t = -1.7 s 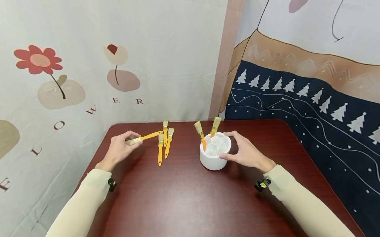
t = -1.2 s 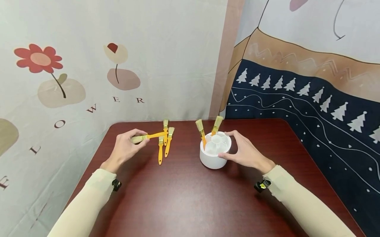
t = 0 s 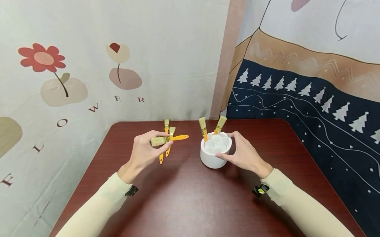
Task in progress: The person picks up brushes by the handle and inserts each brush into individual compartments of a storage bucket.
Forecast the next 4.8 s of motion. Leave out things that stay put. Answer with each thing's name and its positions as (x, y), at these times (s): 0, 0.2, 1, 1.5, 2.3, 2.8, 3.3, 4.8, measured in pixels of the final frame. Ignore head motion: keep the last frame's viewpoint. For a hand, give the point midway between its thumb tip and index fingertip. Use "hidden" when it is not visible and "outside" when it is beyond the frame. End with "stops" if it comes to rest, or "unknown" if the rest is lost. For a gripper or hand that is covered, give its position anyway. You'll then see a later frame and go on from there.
yellow-handled paintbrush: (170, 139) (172, 140) (181, 145) (186, 146) (192, 145) (197, 143) (200, 142) (202, 140)
left hand: (164, 140) (167, 141) (177, 146) (182, 147) (189, 146) (193, 143) (197, 143) (198, 142)

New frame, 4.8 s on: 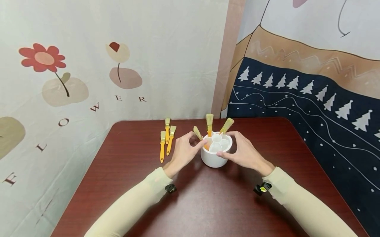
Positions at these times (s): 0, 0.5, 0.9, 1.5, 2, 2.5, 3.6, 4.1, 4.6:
yellow-handled paintbrush: (162, 146) (162, 146) (162, 146) (162, 146) (162, 146) (157, 145) (155, 144) (152, 142) (151, 140)
left hand: (199, 141) (198, 141) (190, 141) (169, 139) (159, 140) (157, 143) (153, 144) (148, 144) (151, 142)

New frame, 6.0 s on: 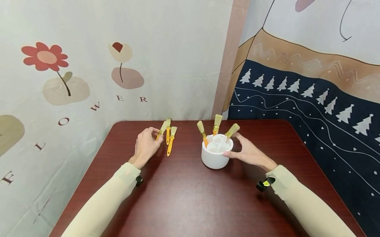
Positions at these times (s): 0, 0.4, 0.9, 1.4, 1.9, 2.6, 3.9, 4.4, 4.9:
yellow-handled paintbrush: (160, 134) (162, 132) (170, 129) (176, 130) (182, 132) (187, 132) (194, 133) (200, 137) (202, 140)
left hand: (155, 134) (158, 132) (165, 132) (171, 133) (177, 134) (181, 134) (189, 135) (194, 139) (197, 141)

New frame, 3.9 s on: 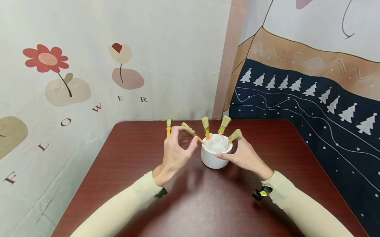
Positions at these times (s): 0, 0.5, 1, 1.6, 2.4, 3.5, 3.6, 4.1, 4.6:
yellow-handled paintbrush: (194, 134) (199, 137) (202, 140) (203, 141) (202, 141) (198, 138) stops
left hand: (189, 135) (194, 139) (197, 141) (199, 143) (198, 144) (179, 141) (177, 141) (169, 140) (168, 141)

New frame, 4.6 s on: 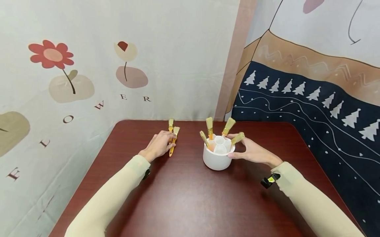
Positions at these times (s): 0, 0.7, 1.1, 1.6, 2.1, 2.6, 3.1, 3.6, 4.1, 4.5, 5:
yellow-handled paintbrush: (174, 141) (181, 143) (183, 145) (189, 147) (188, 149) (189, 149) (191, 149) (189, 143) (184, 135) (183, 129) (188, 124)
left hand: (170, 141) (175, 145) (177, 147) (179, 150) (183, 148) (184, 148) (184, 148) (181, 144) (177, 138) (176, 135) (178, 131)

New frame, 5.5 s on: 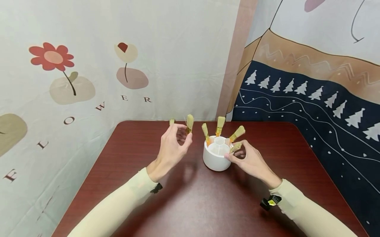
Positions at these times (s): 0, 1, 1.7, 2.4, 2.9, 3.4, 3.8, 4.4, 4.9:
yellow-handled paintbrush: (189, 128) (201, 133) (208, 139) (208, 141) (208, 143) stops
left hand: (184, 132) (196, 134) (203, 140) (204, 145) (203, 146) (203, 146) (202, 147) (192, 143) (178, 136)

